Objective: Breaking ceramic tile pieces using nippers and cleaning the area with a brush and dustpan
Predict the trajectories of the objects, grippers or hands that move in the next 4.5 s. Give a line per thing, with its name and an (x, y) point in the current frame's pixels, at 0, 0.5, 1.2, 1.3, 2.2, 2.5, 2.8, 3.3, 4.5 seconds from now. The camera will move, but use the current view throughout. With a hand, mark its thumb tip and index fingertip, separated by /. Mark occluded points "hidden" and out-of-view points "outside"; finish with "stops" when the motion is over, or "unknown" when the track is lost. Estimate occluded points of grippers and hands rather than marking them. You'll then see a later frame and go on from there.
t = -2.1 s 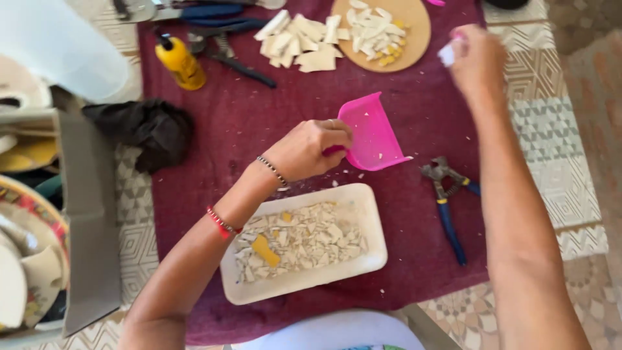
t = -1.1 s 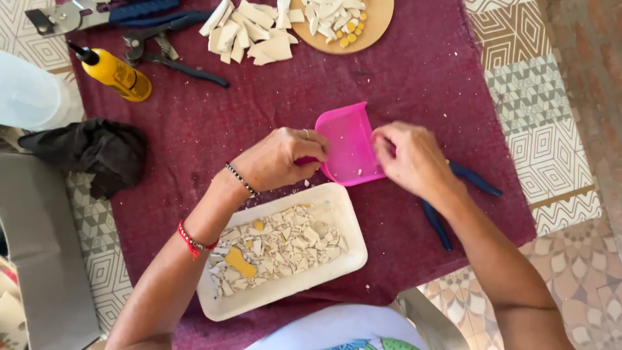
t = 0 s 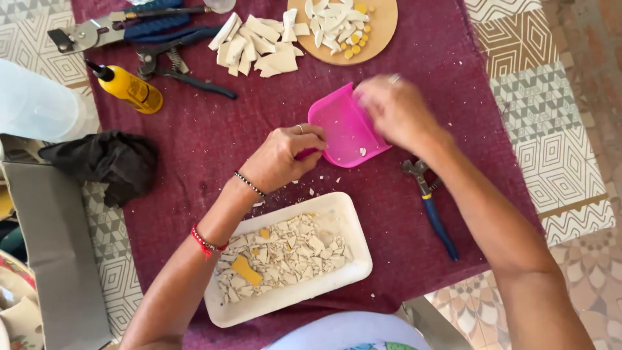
pink plastic dustpan: (344, 127) (412, 124) (405, 105) (403, 106) (407, 112) (407, 112) (407, 114) (404, 107) (256, 157)
small pink brush with white bristles: (449, 83) (496, 97) (490, 105) (485, 106) (450, 84) (446, 98) (459, 85) (435, 78) (352, 131)
left hand: (320, 154)/(326, 149) (382, 138)/(387, 134) (376, 120)/(384, 117) (370, 119)/(378, 116) (372, 130)/(380, 129) (373, 129)/(381, 128) (377, 133)/(384, 131) (371, 131)/(377, 130) (229, 191)/(237, 183)
right hand: (380, 96)/(363, 92) (501, 90)/(499, 83) (490, 109)/(484, 100) (479, 114)/(476, 108) (463, 71)/(452, 64) (455, 91)/(447, 90) (475, 77)/(466, 79) (444, 65)/(434, 65) (357, 124)/(356, 118)

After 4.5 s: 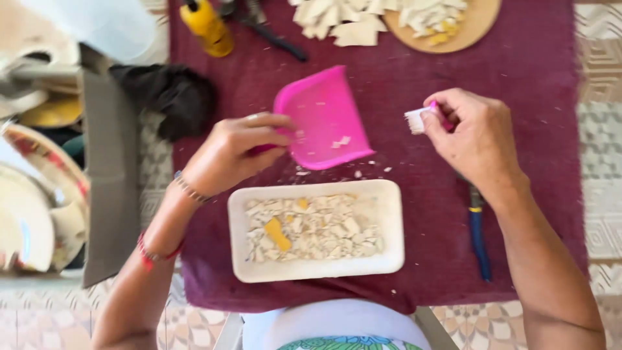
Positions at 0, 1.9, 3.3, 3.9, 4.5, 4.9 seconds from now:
pink plastic dustpan: (322, 120) (274, 243) (298, 233) (298, 238) (311, 234) (309, 244)
small pink brush with white bristles: (424, 118) hidden (348, 168) (342, 118) (328, 167) (371, 165)
left hand: (286, 148)/(296, 142) (237, 290)/(245, 285) (272, 274)/(276, 267) (278, 285)/(286, 274) (294, 284)/(302, 270) (281, 285)/(289, 278)

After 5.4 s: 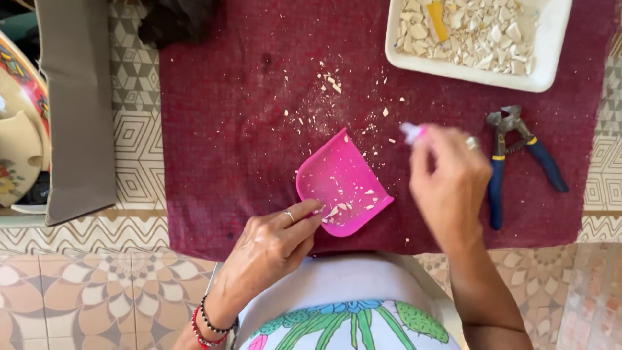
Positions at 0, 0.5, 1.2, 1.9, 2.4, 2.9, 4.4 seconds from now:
pink plastic dustpan: (340, 185) (342, 186) (333, 181) (296, 167) (291, 168) (283, 189) (299, 210)
small pink brush with white bristles: (414, 132) (433, 89) (355, 165) (319, 128) (314, 168) (288, 153) (398, 141)
left hand: (311, 228)/(320, 219) (312, 230)/(322, 221) (312, 232)/(323, 221) (285, 224)/(292, 210) (287, 227)/(293, 213) (280, 244)/(285, 231) (265, 253)/(273, 243)
right hand: (419, 142)/(414, 155) (438, 93)/(434, 99) (373, 172)/(364, 172) (333, 125)/(330, 127) (328, 162)/(319, 163) (307, 143)/(305, 147) (404, 146)/(400, 156)

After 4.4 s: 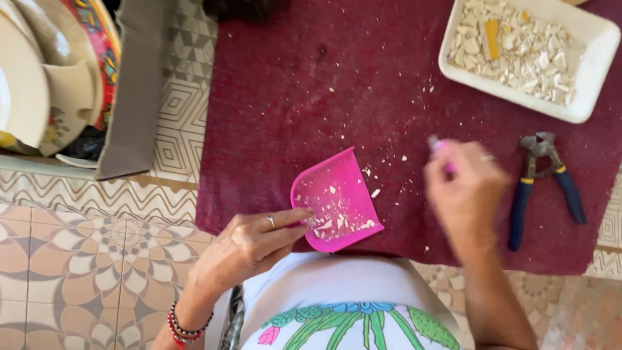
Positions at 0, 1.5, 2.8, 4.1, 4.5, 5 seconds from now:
pink plastic dustpan: (334, 201) (339, 191) (325, 182) (306, 187) (326, 198) (320, 205)
small pink brush with white bristles: (439, 148) (453, 95) (345, 182) (319, 153) (368, 103) (393, 135)
left hand: (295, 239)/(304, 230) (309, 233)/(317, 225) (308, 231)/(314, 222) (295, 239)/(300, 228) (292, 243)/(304, 232) (281, 248)/(292, 238)
right hand: (444, 154)/(440, 163) (447, 99)/(450, 108) (361, 180)/(358, 179) (331, 145)/(330, 143) (379, 112)/(376, 119) (394, 138)/(394, 146)

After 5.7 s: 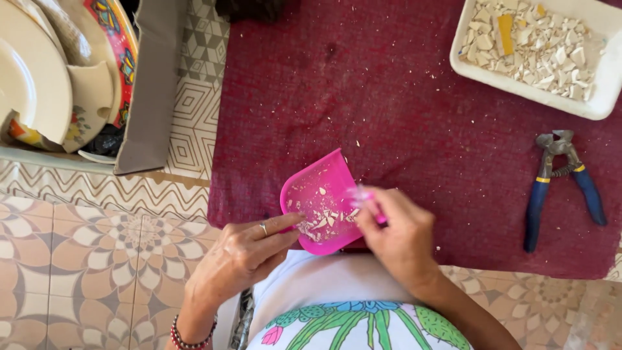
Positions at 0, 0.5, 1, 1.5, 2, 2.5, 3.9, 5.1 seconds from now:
pink plastic dustpan: (322, 203) (322, 207) (320, 209) (343, 215) (352, 221) (352, 220) (388, 207) (374, 235)
small pink brush with white bristles: (362, 196) (367, 139) (366, 114) (448, 89) (487, 166) (398, 206) (529, 180) (396, 243)
left hand: (288, 245)/(297, 236) (290, 253)/(301, 243) (288, 253)/(298, 245) (303, 254)/(317, 247) (305, 250)/(316, 245) (309, 244)/(318, 243) (340, 228)/(352, 229) (334, 256)/(340, 259)
right hand: (373, 200)/(367, 191) (373, 147)/(372, 156) (372, 119)/(366, 125) (449, 95)/(450, 103) (494, 175)/(490, 176) (410, 214)/(405, 230) (519, 183)/(516, 198) (401, 249)/(404, 260)

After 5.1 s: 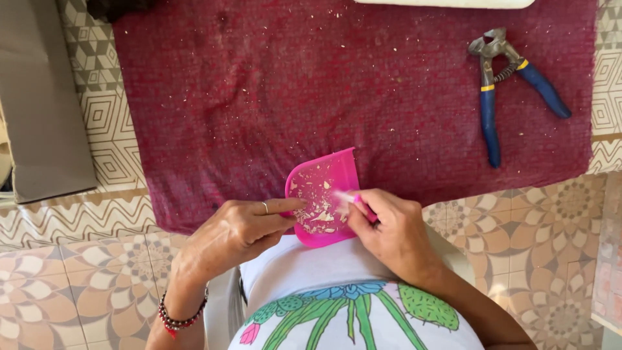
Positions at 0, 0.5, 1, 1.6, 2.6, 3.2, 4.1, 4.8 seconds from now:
pink plastic dustpan: (323, 197) (323, 199) (308, 173) (305, 192) outside outside (111, 120) (184, 92)
small pink brush with white bristles: (350, 199) (349, 200) (374, 132) (378, 130) (443, 76) (464, 77) (411, 228) (335, 10)
left hand: (287, 228)/(295, 229) (286, 235)/(294, 232) (275, 221)/(282, 215) (268, 235)/(277, 227) outside (273, 43)/(277, 30) (144, 204)/(145, 166) (215, 164)/(200, 140)
right hand: (357, 203)/(361, 214) (363, 202)/(361, 202) (382, 142)/(387, 143) (382, 143)/(383, 142) (447, 79)/(449, 87) (468, 82)/(461, 68) (399, 212)/(399, 206) (296, 52)/outside

